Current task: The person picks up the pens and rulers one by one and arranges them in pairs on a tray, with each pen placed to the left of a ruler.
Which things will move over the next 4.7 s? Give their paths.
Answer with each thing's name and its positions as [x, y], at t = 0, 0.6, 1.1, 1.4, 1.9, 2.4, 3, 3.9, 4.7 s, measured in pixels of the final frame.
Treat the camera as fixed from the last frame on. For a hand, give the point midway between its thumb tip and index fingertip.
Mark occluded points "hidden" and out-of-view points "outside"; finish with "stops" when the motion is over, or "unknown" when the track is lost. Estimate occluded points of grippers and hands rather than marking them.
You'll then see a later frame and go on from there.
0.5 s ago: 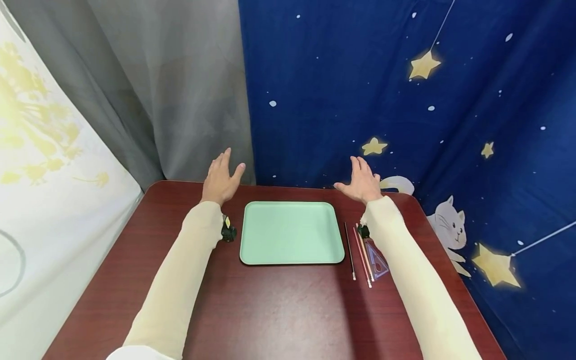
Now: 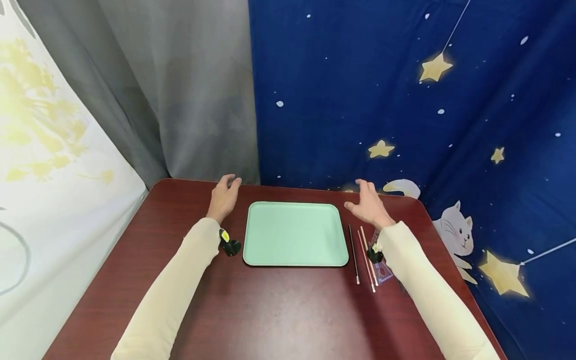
black pencil: [354, 254] [354, 254] [354, 254] [354, 254] [354, 254] [354, 254] [353, 254] [353, 254] [340, 249]
left hand: [230, 176] [229, 203] [236, 218] [238, 226] [239, 229] [240, 230] [241, 234] stops
right hand: [347, 192] [351, 236] [352, 263] [351, 266] [352, 272] [353, 273] [355, 273] [352, 274] [339, 268]

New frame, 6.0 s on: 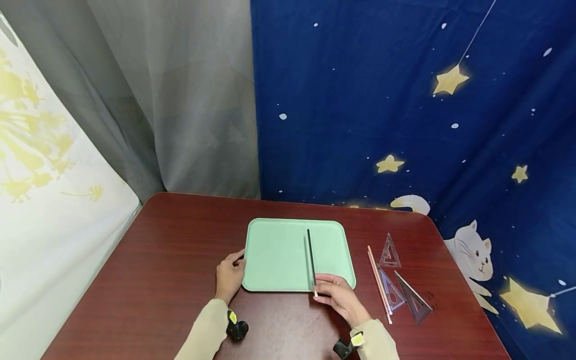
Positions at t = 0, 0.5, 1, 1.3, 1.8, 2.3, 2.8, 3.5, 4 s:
black pencil: [311, 262] [300, 257] [284, 254] [276, 253] [266, 254] [260, 256] [258, 256] [256, 256] [252, 256]
right hand: [310, 283] [296, 276] [279, 274] [270, 273] [260, 273] [253, 274] [250, 277] stops

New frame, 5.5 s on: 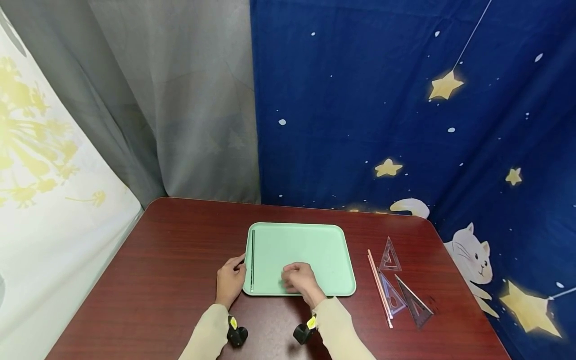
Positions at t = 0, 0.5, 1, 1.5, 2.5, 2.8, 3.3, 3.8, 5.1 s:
right hand: [277, 275] [286, 271] [293, 272] [303, 276] [340, 280] [349, 278] [365, 280] [376, 283] [388, 292]

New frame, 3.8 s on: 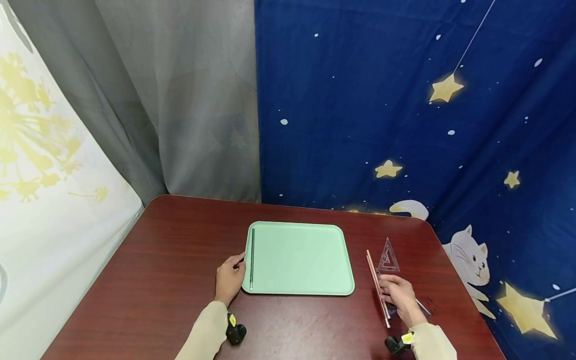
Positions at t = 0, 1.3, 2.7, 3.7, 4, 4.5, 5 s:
right hand: [374, 283] [385, 292] [385, 298] [384, 301] [386, 302] [394, 298] [395, 295]

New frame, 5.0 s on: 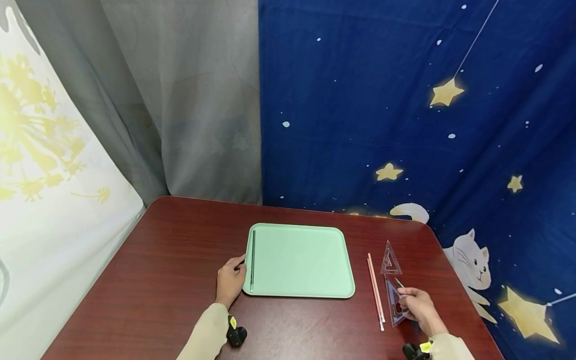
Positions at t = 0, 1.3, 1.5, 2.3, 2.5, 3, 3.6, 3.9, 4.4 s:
bluish transparent triangle ruler: [397, 305] [374, 296] [371, 296] [362, 294] [360, 294] [358, 293] [348, 289] [342, 288] [335, 286]
right hand: [396, 298] [371, 290] [369, 289] [358, 288] [358, 288] [355, 288] [348, 285] [342, 283] [336, 281]

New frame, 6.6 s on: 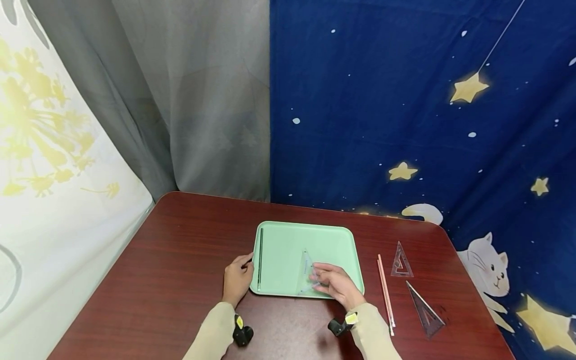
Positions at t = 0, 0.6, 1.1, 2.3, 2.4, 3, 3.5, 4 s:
bluish transparent triangle ruler: [308, 276] [298, 272] [288, 267] [276, 264] stops
right hand: [310, 272] [301, 270] [290, 265] [279, 261] [279, 261] [275, 261] stops

